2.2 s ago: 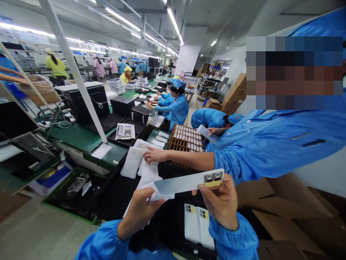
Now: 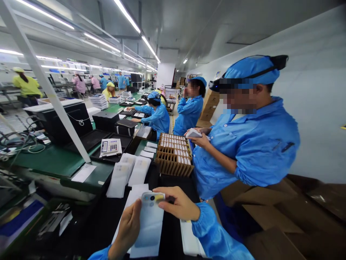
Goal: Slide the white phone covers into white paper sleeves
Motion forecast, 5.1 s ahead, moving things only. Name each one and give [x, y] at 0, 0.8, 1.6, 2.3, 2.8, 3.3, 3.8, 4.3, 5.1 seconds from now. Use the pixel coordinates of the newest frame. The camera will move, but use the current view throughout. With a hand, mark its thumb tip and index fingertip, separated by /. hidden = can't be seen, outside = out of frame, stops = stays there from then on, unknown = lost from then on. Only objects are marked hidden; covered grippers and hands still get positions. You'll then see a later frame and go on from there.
white phone cover: [149, 219] [145, 173] [139, 171] stops
white paper sleeve: [147, 228] [144, 174] [139, 171] stops
white phone cover: [189, 238] [189, 238] [189, 238] [185, 228] [186, 208] [184, 198] [188, 203] [189, 197] [178, 191]
white paper sleeve: [134, 199] [134, 199] [142, 199] [160, 196] [160, 198] [159, 201] [159, 206] [155, 204] [158, 207]
left hand: [141, 200]/[142, 216] [122, 202]/[121, 196] [139, 203]/[133, 194] [139, 203]/[135, 203] unknown
right hand: [158, 207]/[151, 193] [145, 174]/[147, 174] [193, 238]/[195, 243] [184, 230]/[189, 224] [186, 204]/[186, 206] [189, 196]/[189, 192] [195, 197]/[196, 190] [201, 198]/[198, 201] [188, 193]/[187, 194]

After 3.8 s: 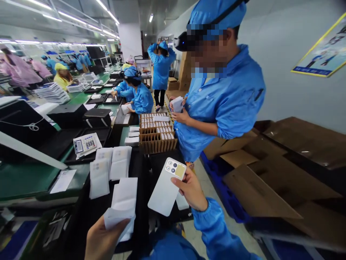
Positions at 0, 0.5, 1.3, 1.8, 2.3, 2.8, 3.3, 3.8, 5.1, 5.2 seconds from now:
white phone cover: [167, 186] [163, 187] [154, 180] [157, 174] [156, 178] [156, 176] [154, 179] [152, 178] [136, 222] [137, 222]
white paper sleeve: [119, 219] [124, 215] [136, 208] [137, 206] [135, 206] [136, 207] [137, 212] [136, 237] [135, 226] [136, 224]
left hand: [130, 217]/[123, 215] [135, 210]/[134, 207] [137, 209]/[137, 206] [138, 210]/[138, 207] [136, 210]/[135, 211] [138, 210]/[135, 211] [140, 213]/[140, 209] [139, 211]/[139, 210] [122, 197]/[130, 208] [121, 199]/[130, 209]
right hand: [172, 178]/[174, 169] [173, 184]/[172, 186] [162, 179]/[162, 180] [164, 174]/[164, 174] [164, 177]/[163, 176] [164, 175]/[163, 175] [162, 174]/[162, 175] [158, 173]/[160, 174] [138, 200]/[135, 193] [140, 205]/[134, 188]

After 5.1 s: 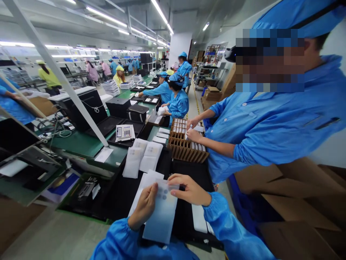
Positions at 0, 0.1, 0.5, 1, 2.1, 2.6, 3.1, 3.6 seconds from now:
white phone cover: [162, 210] [162, 211] [155, 195] [150, 157] stops
white paper sleeve: [161, 213] [161, 212] [155, 195] [150, 157] stops
white phone cover: [199, 217] [199, 217] [199, 217] [199, 217] [198, 210] [197, 209] [202, 199] [212, 191]
white paper sleeve: [146, 184] [146, 184] [146, 184] [146, 184] [162, 207] [166, 216] [171, 229] [163, 206]
left hand: [158, 183]/[160, 195] [156, 183]/[159, 196] [138, 185]/[140, 181] [134, 192]/[136, 189] [158, 208]/[157, 209] unknown
right hand: [171, 192]/[168, 185] [172, 197]/[167, 180] [158, 194]/[158, 193] [166, 167]/[168, 171] [197, 211]/[202, 209] [195, 202]/[198, 204] [203, 204]/[199, 208] [220, 198]/[218, 196]

